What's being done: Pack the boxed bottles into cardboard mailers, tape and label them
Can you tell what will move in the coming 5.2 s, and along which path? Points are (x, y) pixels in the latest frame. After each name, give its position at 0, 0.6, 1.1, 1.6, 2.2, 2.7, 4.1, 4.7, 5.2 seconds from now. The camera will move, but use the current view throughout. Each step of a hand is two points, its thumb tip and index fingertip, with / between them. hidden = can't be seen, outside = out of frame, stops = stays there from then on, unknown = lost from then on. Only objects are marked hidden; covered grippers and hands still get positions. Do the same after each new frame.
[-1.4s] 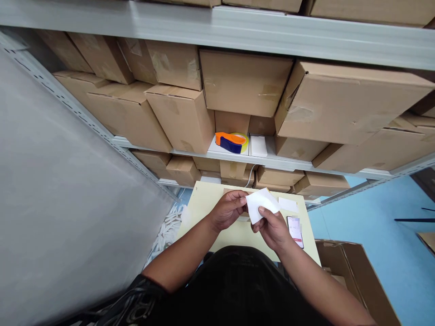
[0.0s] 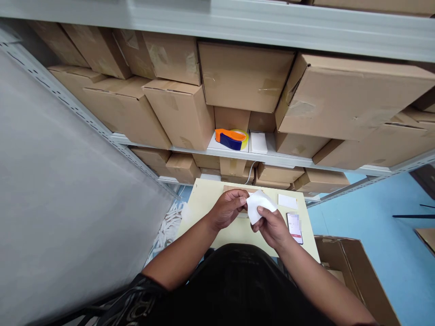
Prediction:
white adhesive label: (260, 206) (251, 204) (240, 206) (208, 209) (220, 208) (216, 203) (241, 198) stops
left hand: (246, 199)/(246, 203) (250, 203)/(247, 208) (240, 209)/(238, 212) (164, 218)/(167, 219) (147, 218)/(146, 218) (190, 208)/(191, 206) (231, 196)/(230, 199) (229, 197)/(226, 194) (229, 199)/(227, 195)
right hand: (257, 207)/(253, 206) (264, 209)/(267, 210) (246, 209)/(246, 216) (223, 203)/(225, 210) (225, 203)/(228, 206) (220, 201)/(224, 205) (254, 201)/(254, 206) (254, 203)/(257, 201) (257, 203)/(258, 204)

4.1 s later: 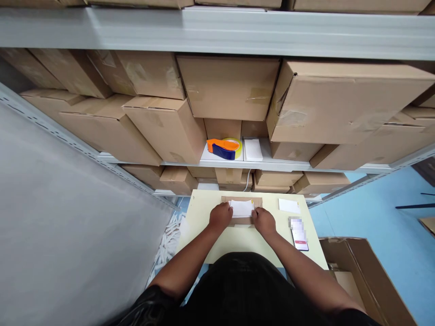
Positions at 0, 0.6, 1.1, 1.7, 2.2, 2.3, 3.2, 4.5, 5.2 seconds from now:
white adhesive label: (241, 209) (241, 209) (242, 209) (280, 197) (365, 240) (389, 255) hidden hidden hidden
small taped cardboard mailer: (241, 211) (241, 211) (241, 210) (277, 197) (358, 239) (379, 254) (423, 314) hidden hidden
left hand: (230, 208)/(229, 212) (228, 209)/(225, 206) (228, 212)/(226, 207) (260, 199)/(257, 191) (336, 218)/(332, 213) (358, 229)/(352, 224) (362, 244)/(349, 244) outside unknown
right hand: (254, 211)/(255, 217) (255, 213)/(258, 210) (258, 213)/(259, 213) (313, 206)/(303, 207) (420, 282)/(391, 269) outside/(413, 290) (433, 299)/(413, 299) (222, 244)/(223, 244) outside

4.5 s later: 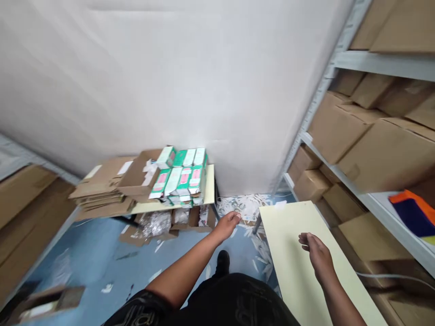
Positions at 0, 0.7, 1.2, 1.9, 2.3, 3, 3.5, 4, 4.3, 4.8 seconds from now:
green and pink bottle box: (166, 157) (166, 157) (166, 157) (158, 150) (157, 159) (195, 179) (268, 214) (304, 231) (315, 219) (316, 221)
left hand: (240, 215)/(241, 219) (161, 206)/(163, 202) (159, 169)/(153, 165) (154, 153)/(155, 155) (145, 161)/(155, 162) (185, 194)/(193, 177) (252, 223)/(264, 211) (279, 226)/(289, 234) (298, 214)/(303, 216) (306, 225)/(322, 231)
right hand: (307, 234)/(300, 236) (212, 204)/(213, 208) (185, 189)/(189, 196) (185, 162)/(187, 170) (167, 152)/(172, 156) (208, 176)/(220, 177) (281, 221)/(288, 218) (303, 245)/(300, 241) (305, 230)/(314, 233) (297, 235)/(312, 237)

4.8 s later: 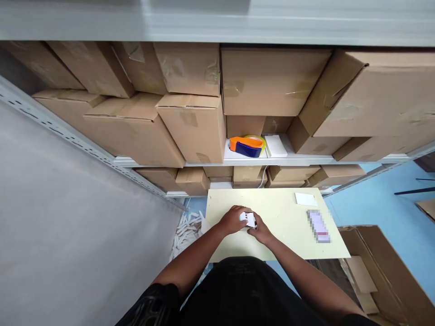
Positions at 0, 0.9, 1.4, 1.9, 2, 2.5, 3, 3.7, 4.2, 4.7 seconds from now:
green and pink bottle box: (249, 221) (247, 217) (251, 217) (251, 216) (251, 215) (250, 251) stops
white bottle: hidden (245, 218) (248, 219) (244, 212) (242, 211) (246, 218) (245, 218) (254, 214) (252, 210) (249, 205)
left hand: (244, 222)/(251, 209) (244, 223)/(243, 216) (249, 228)/(247, 217) (245, 218)/(244, 206) (241, 213)/(239, 198) (232, 198)/(238, 190) (254, 208)/(247, 196) (256, 206)/(255, 197) (254, 204)/(251, 194) (254, 200)/(249, 194)
right hand: (248, 230)/(250, 213) (254, 218)/(251, 208) (252, 227)/(248, 214) unknown

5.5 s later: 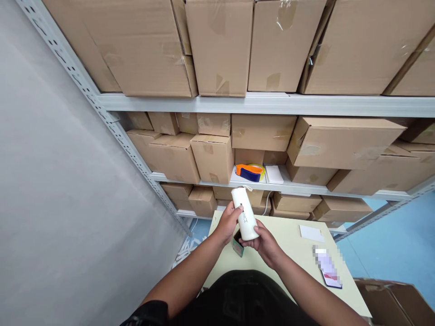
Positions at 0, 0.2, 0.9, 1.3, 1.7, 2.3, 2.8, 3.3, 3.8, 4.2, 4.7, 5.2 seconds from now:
green and pink bottle box: (238, 244) (238, 244) (238, 244) (238, 244) (239, 240) (241, 240) (246, 237) stops
white bottle: (245, 214) (245, 212) (243, 221) (248, 218) (257, 216) (248, 228) (247, 236) (249, 238) hidden hidden hidden hidden
left hand: (243, 205)/(243, 203) (241, 201)/(243, 206) (250, 220)/(244, 211) (254, 229)/(253, 210) (241, 235)/(237, 222) (236, 234)/(235, 240) (242, 240)/(241, 243) (242, 244)/(242, 239) (244, 232)/(243, 218) (243, 242)/(248, 238) (245, 242)/(249, 242) (242, 248)/(244, 233)
right hand: (253, 224)/(246, 219) (255, 218)/(247, 219) (243, 237)/(248, 225) (247, 214)/(251, 197) (261, 205)/(268, 196) (248, 221)/(255, 211) (245, 240)/(248, 231) (257, 239)/(258, 230) (253, 247)/(250, 240) (256, 245)/(254, 238) (255, 242)/(252, 238) (258, 249)/(255, 240)

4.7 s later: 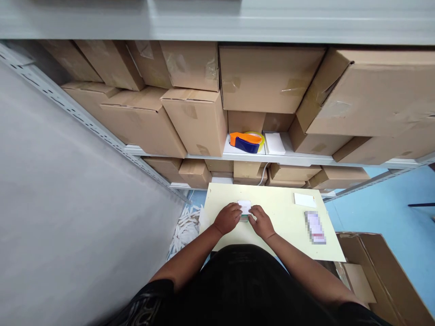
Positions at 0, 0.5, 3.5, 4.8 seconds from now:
green and pink bottle box: (245, 210) (244, 211) (221, 189) (221, 189)
orange and blue tape dispenser: (246, 141) (246, 141) (263, 211) (297, 229)
left hand: (240, 215)/(244, 215) (237, 221)/(239, 207) (209, 252)/(211, 250) (248, 319)/(246, 310)
right hand: (250, 215)/(247, 212) (253, 220)/(251, 212) (265, 222)/(266, 216) (286, 254)/(280, 248)

